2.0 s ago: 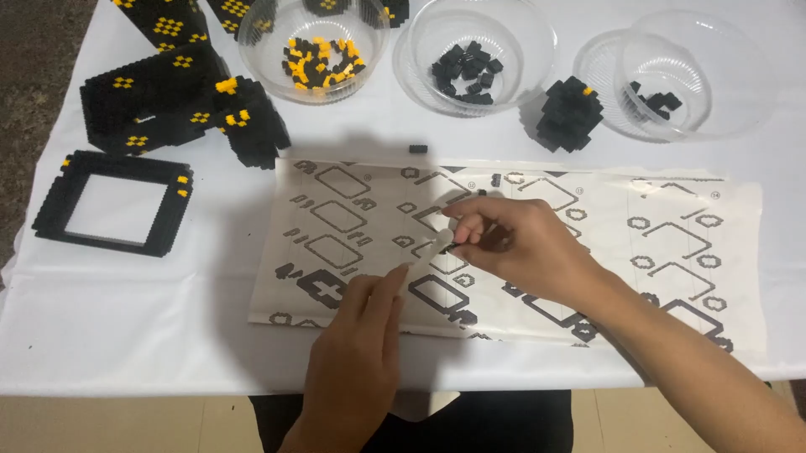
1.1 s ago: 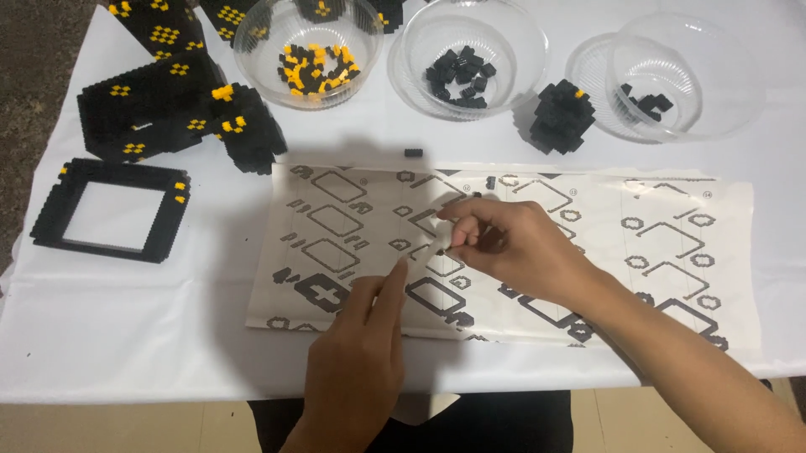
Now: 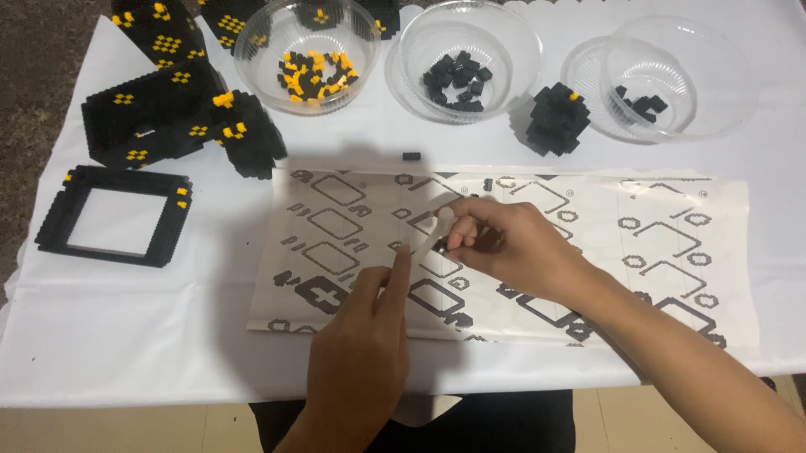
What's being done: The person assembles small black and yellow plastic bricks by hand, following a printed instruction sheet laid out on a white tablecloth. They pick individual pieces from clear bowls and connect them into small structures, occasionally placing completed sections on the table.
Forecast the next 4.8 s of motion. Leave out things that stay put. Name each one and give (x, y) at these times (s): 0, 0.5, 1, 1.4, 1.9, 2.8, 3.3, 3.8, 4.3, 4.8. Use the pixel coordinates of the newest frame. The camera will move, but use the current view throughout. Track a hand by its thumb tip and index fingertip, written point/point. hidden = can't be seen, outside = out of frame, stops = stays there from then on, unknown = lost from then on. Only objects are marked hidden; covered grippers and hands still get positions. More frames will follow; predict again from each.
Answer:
small white plastic hammer: (426, 245) (404, 241) (370, 219) stops
small black brick assembly: (442, 247) (441, 248) (438, 239) (445, 215) (454, 182) (379, 114) (372, 110) (364, 105) (356, 99) (419, 151)
left hand: (387, 306)/(402, 250) (370, 305)/(384, 254) (387, 188)/(395, 158) (451, 151)/(460, 137) (454, 162)/(456, 140) (363, 108)/(382, 101) (251, 77)/(254, 61) (231, 61)/(247, 65) (334, 82)/(350, 93) (412, 130)/(431, 120)
right hand: (453, 254)/(443, 237) (452, 256)/(436, 222) (450, 241)/(439, 244) (451, 216)/(438, 205) (464, 193)/(476, 145) (595, 93)/(594, 87) (383, 63)/(379, 54) (315, 53)/(316, 46) (417, 28)/(426, 39) (597, 66)/(602, 48)

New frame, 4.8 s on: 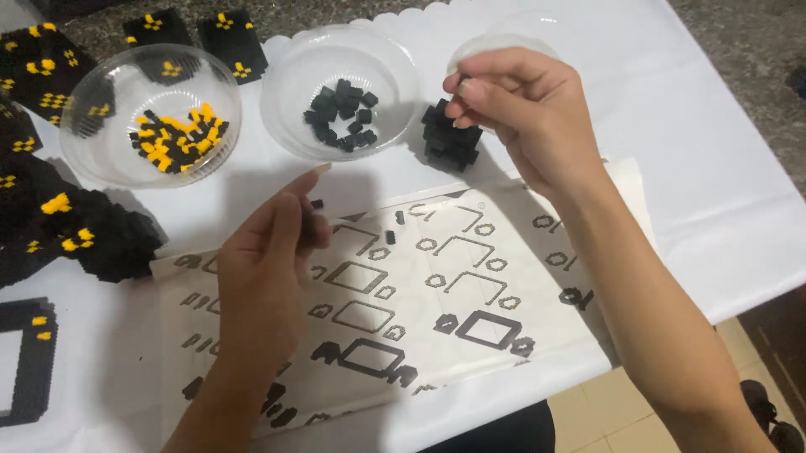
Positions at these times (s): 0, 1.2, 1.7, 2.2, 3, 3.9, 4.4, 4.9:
small black brick assembly: (306, 216) (339, 223) (335, 218) (330, 211) (335, 209) (339, 212) (331, 209) (332, 267)
tiny black brick: (462, 81) (426, 108) (378, 167) (354, 199) (346, 206) (344, 210) hidden hidden
left hand: (289, 200)/(313, 176) (341, 230)/(347, 207) (331, 221)/(346, 193) (330, 222)/(325, 199) (322, 223)/(323, 201) (328, 225)/(324, 205) (328, 223)/(316, 193) (256, 310)/(242, 286)
right hand: (465, 92)/(465, 72) (437, 118)/(428, 103) (388, 177)/(378, 162) (368, 207)/(356, 184) (359, 215)/(354, 190) (354, 222)/(354, 188) (334, 249)/(330, 218) (354, 270)/(341, 265)

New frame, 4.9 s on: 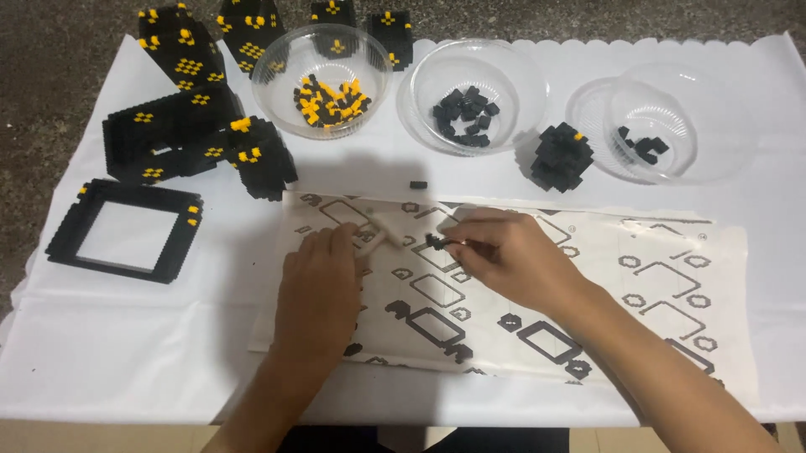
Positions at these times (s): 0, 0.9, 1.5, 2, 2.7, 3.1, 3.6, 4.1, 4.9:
small white plastic hammer: (370, 244) (419, 233) (412, 236) (406, 235) (378, 248) (364, 255) stops
small black brick assembly: (436, 240) (434, 242) (438, 240) (441, 241) (438, 223) hidden hidden hidden hidden
left hand: (357, 258)/(350, 235) (385, 285)/(406, 237) (379, 277)/(405, 231) (380, 284)/(400, 236) (450, 235)/(433, 197) (302, 95)/(306, 75) (197, 73)/(192, 55) (188, 64)/(194, 49) (366, 123)/(375, 110)
right hand: (455, 248)/(443, 241) (453, 247)/(441, 217) (453, 244)/(443, 214) (460, 245)/(446, 213) (444, 237)/(439, 208) (458, 222)/(458, 184) (332, 85)/(328, 86) (327, 103)/(327, 97) (490, 120)/(484, 100)

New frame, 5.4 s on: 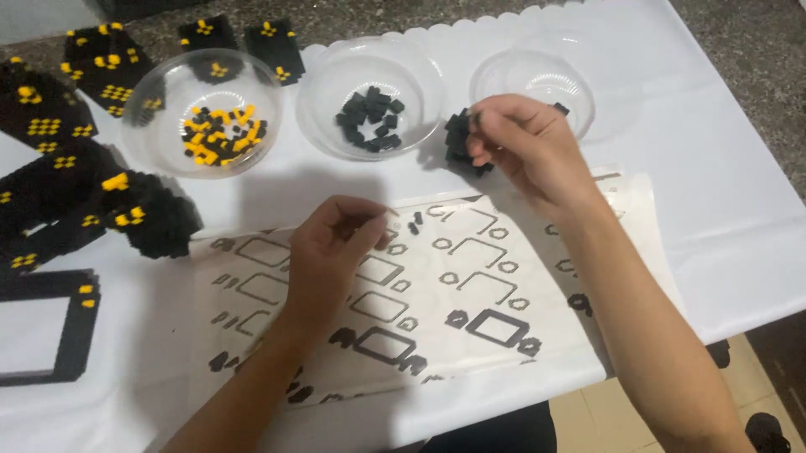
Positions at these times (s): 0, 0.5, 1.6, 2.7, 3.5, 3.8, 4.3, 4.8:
tiny black brick: (476, 118) (468, 118) (385, 203) stops
left hand: (382, 222)/(382, 212) (365, 219)/(372, 204) (361, 214)/(357, 184) (360, 214)/(363, 191) (359, 212)/(362, 190) (364, 214)/(363, 193) (369, 218)/(365, 196) (368, 221)/(368, 198)
right hand: (488, 118)/(474, 115) (479, 119)/(463, 113) (401, 210)/(388, 191) (397, 208)/(389, 192) (397, 210)/(387, 196) stops

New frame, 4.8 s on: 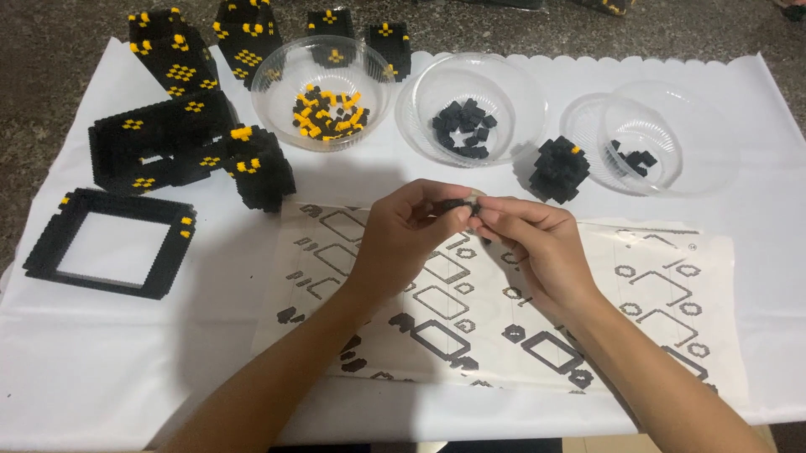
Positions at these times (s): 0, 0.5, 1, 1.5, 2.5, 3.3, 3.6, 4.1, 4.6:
right hand: (489, 218)/(478, 203) (483, 211)/(477, 203) (485, 215)/(480, 198) (493, 209)/(485, 193) (493, 211)/(488, 197) (495, 212)/(490, 197) (498, 212)/(495, 196) stops

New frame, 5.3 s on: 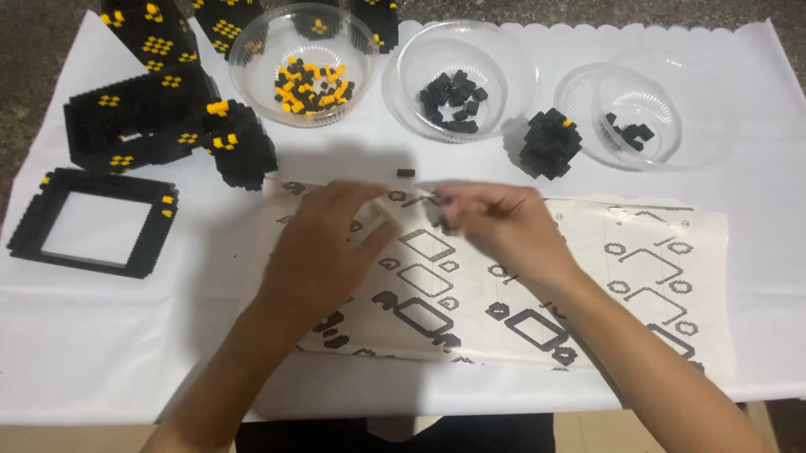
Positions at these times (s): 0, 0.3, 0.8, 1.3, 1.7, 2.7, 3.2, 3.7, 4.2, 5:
small white plastic hammer: (384, 216) (397, 223) (417, 234) (424, 227) (421, 226) (423, 223) (410, 226) (372, 233) (329, 241) (329, 241)
small black brick assembly: (446, 216) (440, 229) (439, 233) (441, 235) (441, 243) (436, 233) (440, 227) (398, 159) (168, 69) (180, 72)
left hand: (390, 222)/(381, 189) (344, 236)/(350, 216) (401, 258)/(409, 230) (397, 263)/(411, 230) (391, 268)/(411, 226) (386, 263)/(417, 217) (368, 273)/(400, 225) (401, 173)/(398, 143) (174, 83)/(185, 71) (181, 85)/(191, 73)
right hand: (449, 216)/(435, 196) (438, 238)/(434, 210) (457, 244)/(443, 210) (450, 246)/(442, 207) (454, 242)/(444, 208) (452, 243)/(441, 208) (453, 238)/(442, 206) (404, 181)/(409, 142) (324, 51)/(317, 40) (283, 103)/(277, 87)

